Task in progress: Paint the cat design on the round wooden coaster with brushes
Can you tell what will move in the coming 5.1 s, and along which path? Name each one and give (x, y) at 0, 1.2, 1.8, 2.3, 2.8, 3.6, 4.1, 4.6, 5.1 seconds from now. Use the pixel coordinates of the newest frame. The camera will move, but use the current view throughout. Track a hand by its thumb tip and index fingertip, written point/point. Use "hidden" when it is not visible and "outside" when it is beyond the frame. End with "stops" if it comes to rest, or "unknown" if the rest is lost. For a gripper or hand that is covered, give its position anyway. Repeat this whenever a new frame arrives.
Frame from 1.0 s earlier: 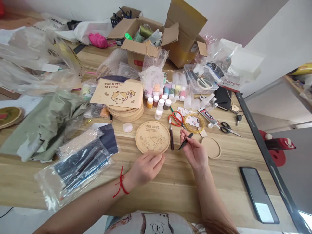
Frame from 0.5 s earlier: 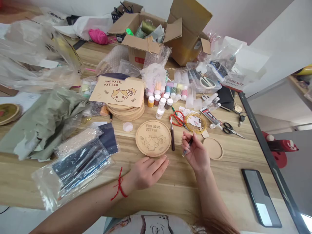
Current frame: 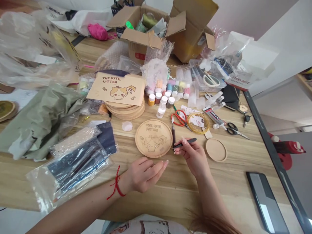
black tweezers: (185, 143) (174, 150) (178, 148) (176, 150) (175, 149) stops
left hand: (161, 170)/(167, 167) (164, 171)/(168, 171) (163, 169)/(168, 166) (162, 165)/(159, 162) (160, 163)/(160, 156) stops
right hand: (184, 140)/(180, 142) (169, 145)/(171, 150) (172, 143)/(175, 148) (170, 149)/(171, 150) (170, 148)/(171, 150) stops

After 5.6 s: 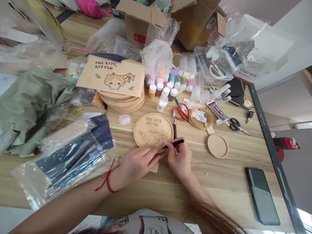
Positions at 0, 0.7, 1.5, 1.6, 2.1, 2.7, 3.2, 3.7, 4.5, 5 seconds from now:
black tweezers: (174, 144) (173, 143) (173, 144) (173, 143) (173, 144) (173, 144) (174, 142) (182, 138) (165, 135) (162, 134)
dark-handled craft tool: (175, 129) (175, 129) (175, 129) (175, 129) (175, 129) (175, 129) (175, 129) (176, 128) (185, 129) (185, 129)
left hand: (160, 156)/(161, 150) (159, 157)/(161, 150) (159, 157)/(160, 150) (159, 156)/(161, 150) (159, 156)/(161, 148) (160, 158)/(156, 154) (156, 154)/(147, 157) (151, 153)/(139, 155) (149, 149)/(137, 148) (143, 146)/(140, 150)
right hand: (169, 143)/(169, 145) (169, 141)/(169, 142) (169, 141)/(169, 143) (169, 141)/(169, 143) (169, 141)/(169, 143) (168, 143)/(169, 145) (170, 139)/(171, 141) (180, 134)/(179, 137) (159, 133)/(161, 136) (156, 133)/(158, 135)

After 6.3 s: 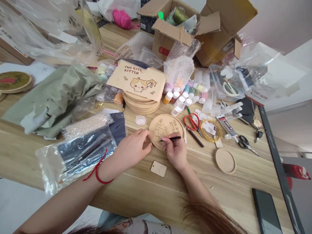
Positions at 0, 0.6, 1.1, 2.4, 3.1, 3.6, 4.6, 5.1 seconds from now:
left hand: (149, 144)/(150, 140) (154, 149)/(156, 141) (154, 149)/(157, 141) (154, 149)/(157, 140) (154, 149)/(157, 141) (155, 147)/(156, 141) stops

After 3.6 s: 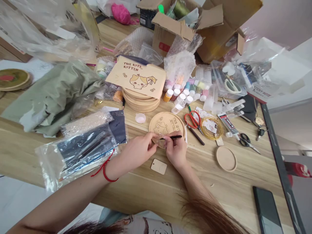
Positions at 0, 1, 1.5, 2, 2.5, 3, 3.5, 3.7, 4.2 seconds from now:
left hand: (155, 145)/(156, 139) (154, 142)/(156, 138) (155, 144)/(158, 140) (155, 140)/(155, 138) (157, 136)/(158, 137) (159, 136)/(154, 136) (159, 146)/(151, 142) (159, 150)/(158, 140) (155, 150)/(158, 142)

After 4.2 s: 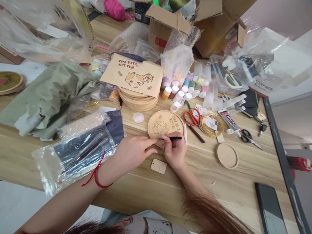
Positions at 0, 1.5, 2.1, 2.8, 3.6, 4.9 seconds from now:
black tweezers: (172, 138) (175, 139) (191, 137) (192, 135) (192, 136) (171, 154)
left hand: (155, 150)/(157, 141) (157, 150)/(158, 139) (156, 147)/(144, 135) (154, 150)/(148, 135) (151, 145)/(146, 147) (164, 144)/(163, 146)
right hand: (165, 137)/(166, 138) (170, 136)/(171, 139) (190, 131)/(189, 135) (191, 129)/(190, 134) (190, 129)/(190, 134) (160, 152)/(158, 146)

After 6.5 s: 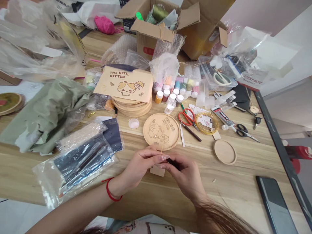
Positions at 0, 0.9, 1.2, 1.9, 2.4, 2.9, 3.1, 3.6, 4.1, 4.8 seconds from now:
black tweezers: (173, 163) (170, 169) (171, 168) (170, 166) (170, 165) (171, 163) (171, 162) (169, 158) (169, 155) (169, 153)
short piece of thin gold wire: (162, 152) (159, 158) (159, 156) (159, 155) (158, 154) (161, 152) (161, 152) (161, 151) stops
left hand: (166, 156)/(166, 159) (161, 148)/(160, 161) (159, 146)/(160, 157) (159, 147)/(158, 157) (159, 145)/(157, 159) (160, 146)/(161, 158) (160, 146)/(161, 156) (161, 146)/(159, 156) stops
right hand: (160, 164)/(160, 162) (164, 165)/(158, 166) (165, 165)/(158, 165) (167, 163)/(158, 162) (165, 162)/(158, 161) (166, 161)/(159, 160) (166, 160)/(159, 159) (170, 155)/(161, 157) (173, 153)/(163, 157) (172, 150)/(164, 155)

